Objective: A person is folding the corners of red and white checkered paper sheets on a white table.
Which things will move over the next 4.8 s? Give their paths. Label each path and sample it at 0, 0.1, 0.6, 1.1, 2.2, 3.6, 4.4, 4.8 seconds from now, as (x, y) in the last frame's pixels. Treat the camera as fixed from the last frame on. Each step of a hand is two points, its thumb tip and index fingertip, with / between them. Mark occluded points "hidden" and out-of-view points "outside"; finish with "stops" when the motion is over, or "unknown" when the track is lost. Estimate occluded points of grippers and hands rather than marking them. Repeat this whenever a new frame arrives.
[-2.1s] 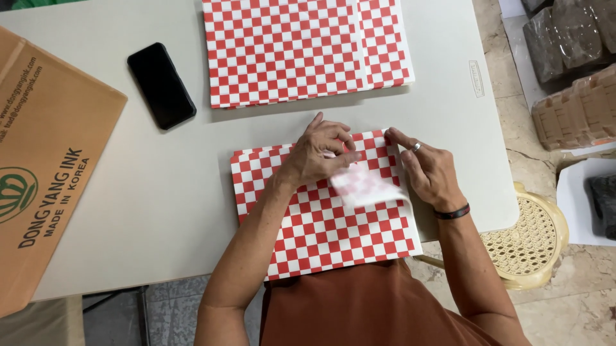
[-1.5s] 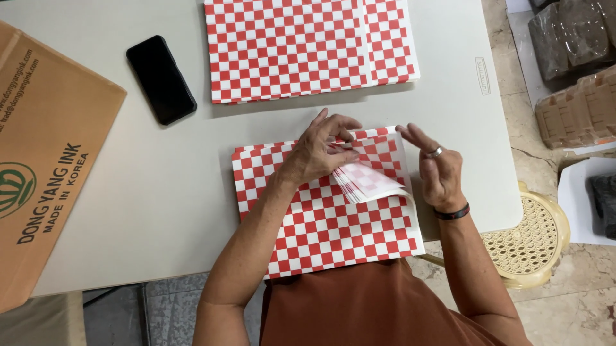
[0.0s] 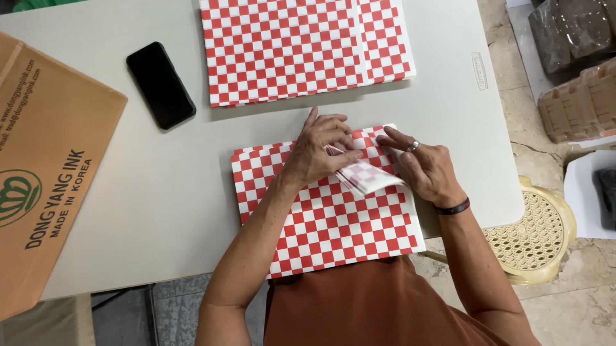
left hand: (363, 158)/(352, 151) (360, 157)/(355, 137) (359, 150)/(348, 158) (358, 145)/(348, 143) (362, 150)/(346, 160) (361, 153)/(348, 154) (361, 154)/(347, 157) (360, 154)/(357, 136)
right hand: (407, 152)/(386, 126) (418, 150)/(395, 120) (413, 148)/(395, 122) (424, 149)/(403, 122) (413, 148)/(393, 123) (405, 154)/(385, 127) (411, 148)/(394, 121) (423, 150)/(403, 120)

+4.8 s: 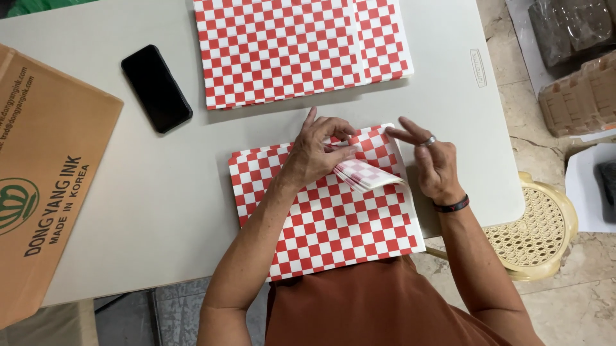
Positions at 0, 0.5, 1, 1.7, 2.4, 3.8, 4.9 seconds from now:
left hand: (357, 153)/(354, 135) (357, 151)/(344, 159) (354, 153)/(354, 135) (356, 154)/(354, 144) (360, 156)/(349, 152) (346, 146)/(351, 152) (356, 153)/(342, 155)
right hand: (421, 148)/(400, 118) (414, 144)/(395, 118) (413, 147)/(408, 113) (415, 147)/(392, 122) (402, 149)/(383, 125) (425, 144)/(403, 119) (410, 146)/(393, 120)

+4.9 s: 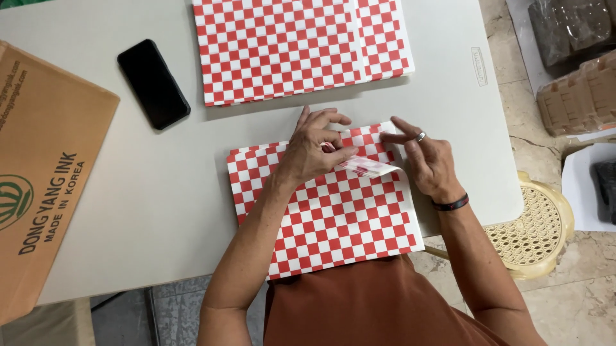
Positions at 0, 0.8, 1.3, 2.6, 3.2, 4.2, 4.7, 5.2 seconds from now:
left hand: (356, 152)/(342, 154) (359, 153)/(345, 159) (358, 151)/(355, 140) (363, 162)/(365, 160) (357, 156)/(350, 153) (358, 156)/(349, 153) (358, 148)/(346, 159) (356, 155)/(357, 133)
right hand: (410, 145)/(394, 119) (419, 141)/(399, 116) (402, 151)/(384, 124) (387, 181)/(374, 161) (399, 154)/(381, 128) (403, 148)/(387, 121) (419, 143)/(401, 118) (421, 149)/(401, 119)

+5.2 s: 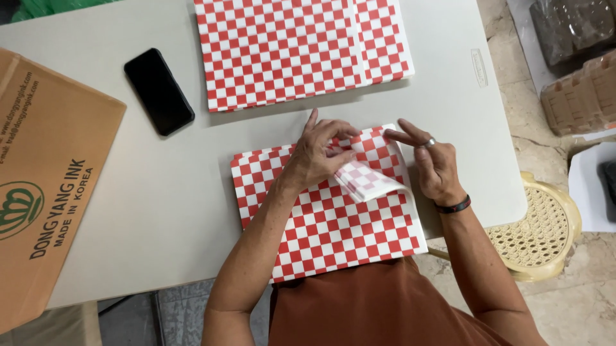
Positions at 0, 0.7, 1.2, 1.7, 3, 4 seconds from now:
left hand: (357, 158)/(357, 136) (360, 159)/(350, 154) (360, 155)/(345, 159) (360, 156)/(357, 146) (349, 154)/(351, 155) (357, 154)/(343, 159)
right hand: (420, 151)/(400, 122) (403, 151)/(384, 126) (415, 146)/(395, 122) (410, 153)/(391, 123) (419, 145)/(401, 120) (411, 146)/(392, 123)

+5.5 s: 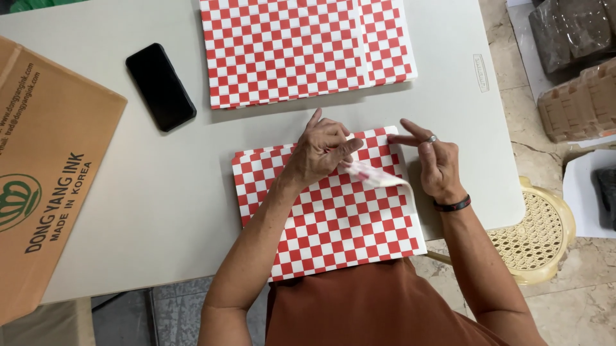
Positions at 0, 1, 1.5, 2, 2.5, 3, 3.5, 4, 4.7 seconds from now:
left hand: (363, 147)/(349, 161) (365, 156)/(348, 158) (353, 155)/(362, 127) (362, 158)/(348, 157) (360, 154)/(356, 140) (361, 154)/(347, 157) (352, 151)/(361, 131) (363, 154)/(347, 156) (362, 156)/(348, 162)
right hand: (428, 144)/(404, 120) (415, 145)/(396, 122) (431, 143)/(410, 116) (415, 145)/(397, 121) (422, 149)/(400, 122) (417, 145)/(398, 121) (435, 143)/(413, 117) (412, 147)/(393, 124) (420, 145)/(400, 121)

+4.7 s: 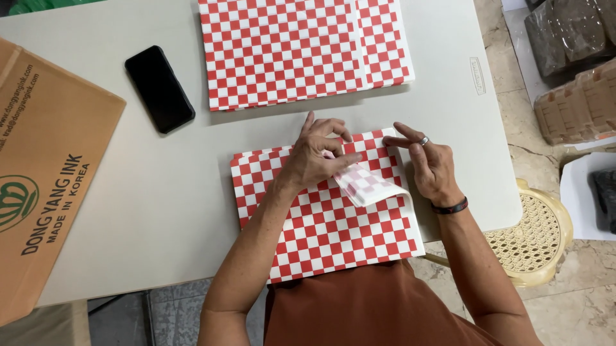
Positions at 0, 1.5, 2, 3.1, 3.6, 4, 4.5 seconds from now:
left hand: (359, 158)/(345, 164) (362, 161)/(347, 158) (355, 148)/(348, 162) (361, 152)/(346, 161) (358, 155)/(359, 139) (356, 151)/(348, 163) (356, 153)/(355, 143)

